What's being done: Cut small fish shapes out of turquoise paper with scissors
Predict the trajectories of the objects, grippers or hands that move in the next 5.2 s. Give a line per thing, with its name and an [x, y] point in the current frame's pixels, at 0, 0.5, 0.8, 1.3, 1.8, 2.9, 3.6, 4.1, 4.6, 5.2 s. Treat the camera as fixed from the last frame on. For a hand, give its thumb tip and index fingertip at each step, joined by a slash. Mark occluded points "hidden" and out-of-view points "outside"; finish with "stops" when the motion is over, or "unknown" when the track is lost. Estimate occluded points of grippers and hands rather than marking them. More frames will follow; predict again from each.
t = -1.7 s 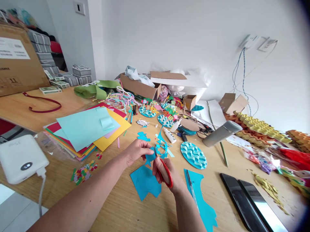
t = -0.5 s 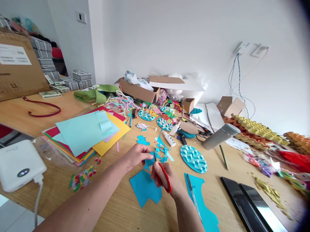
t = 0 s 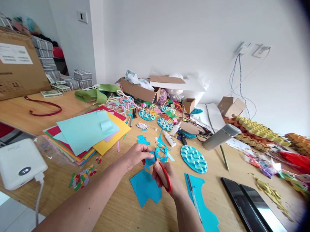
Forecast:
red-handled scissors: [161, 169] [160, 168] [160, 168] [160, 168] [160, 168] [161, 168] [164, 165] [169, 162] [169, 163] [167, 165]
small turquoise paper fish cutout: [151, 160] [150, 161] [150, 161] [150, 161] [150, 161] [150, 161] [152, 159] [155, 159] [157, 156] [155, 150]
left hand: [155, 156]/[152, 158] [155, 156]/[152, 158] [155, 156]/[152, 158] [156, 156]/[152, 158] [155, 155]/[152, 157] [155, 155]/[152, 157] [157, 154]/[153, 153] [156, 163]/[156, 153] [158, 158]/[153, 161] [156, 153]/[152, 155]
right hand: [154, 161]/[153, 180] [153, 160]/[152, 179] [154, 159]/[152, 179] [153, 160]/[153, 179] [153, 160]/[151, 178] [153, 160]/[153, 181] [157, 156]/[155, 172] [156, 158]/[159, 166] [156, 157]/[159, 169] [159, 154]/[153, 167]

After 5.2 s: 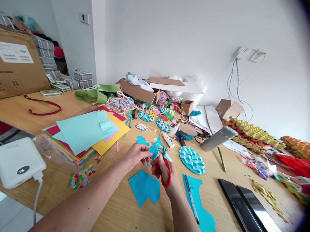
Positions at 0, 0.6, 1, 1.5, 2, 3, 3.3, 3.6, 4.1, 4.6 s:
red-handled scissors: [165, 165] [157, 167] [159, 167] stops
right hand: [158, 155]/[152, 168] [152, 157]/[145, 172] [153, 155]/[147, 172] stops

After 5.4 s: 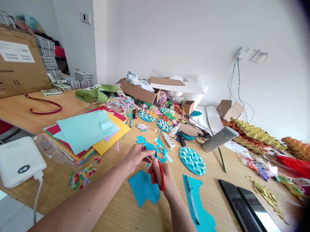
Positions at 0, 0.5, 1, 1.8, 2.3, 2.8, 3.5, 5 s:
red-handled scissors: [159, 167] [159, 168] [162, 167] [161, 169] [161, 170] [166, 166] [164, 165] [154, 172]
small turquoise paper fish cutout: [151, 150] [151, 150] [153, 158] [149, 157] [148, 157] [150, 160] [155, 156] [149, 152]
left hand: [157, 151]/[154, 152] [152, 145]/[149, 145] [156, 154]/[155, 153] [153, 151]/[151, 152] [152, 152]/[150, 152] [154, 157]/[151, 157] [155, 156]/[152, 152] [150, 152]/[146, 149]
right hand: [153, 157]/[148, 174] [153, 157]/[148, 174] [160, 156]/[151, 173] [155, 159]/[151, 177] [155, 160]/[152, 179] [156, 157]/[155, 171] [152, 162]/[153, 172] [145, 169]/[148, 186]

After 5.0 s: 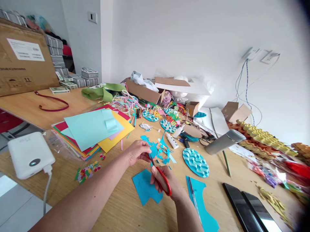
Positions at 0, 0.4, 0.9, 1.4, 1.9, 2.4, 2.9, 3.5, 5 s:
red-handled scissors: [158, 172] [158, 171] [158, 171] [158, 171] [157, 171] [158, 171] [158, 171] [158, 171] [171, 162]
small turquoise paper fish cutout: [154, 151] [155, 152] [156, 152] [156, 152] [156, 153] [156, 153] [155, 152] [156, 152] [160, 150]
left hand: [154, 152]/[150, 148] [157, 150]/[153, 152] [158, 151]/[153, 151] [158, 151]/[153, 151] [157, 152]/[153, 152] [158, 152]/[153, 152] [158, 152]/[153, 152] [158, 150]/[153, 151] [160, 151]/[157, 152]
right hand: [149, 168]/[152, 185] [150, 167]/[151, 185] [150, 165]/[151, 183] [150, 165]/[150, 183] [151, 164]/[150, 183] [150, 164]/[150, 183] [150, 164]/[151, 183] [149, 166]/[153, 183] [158, 159]/[159, 166]

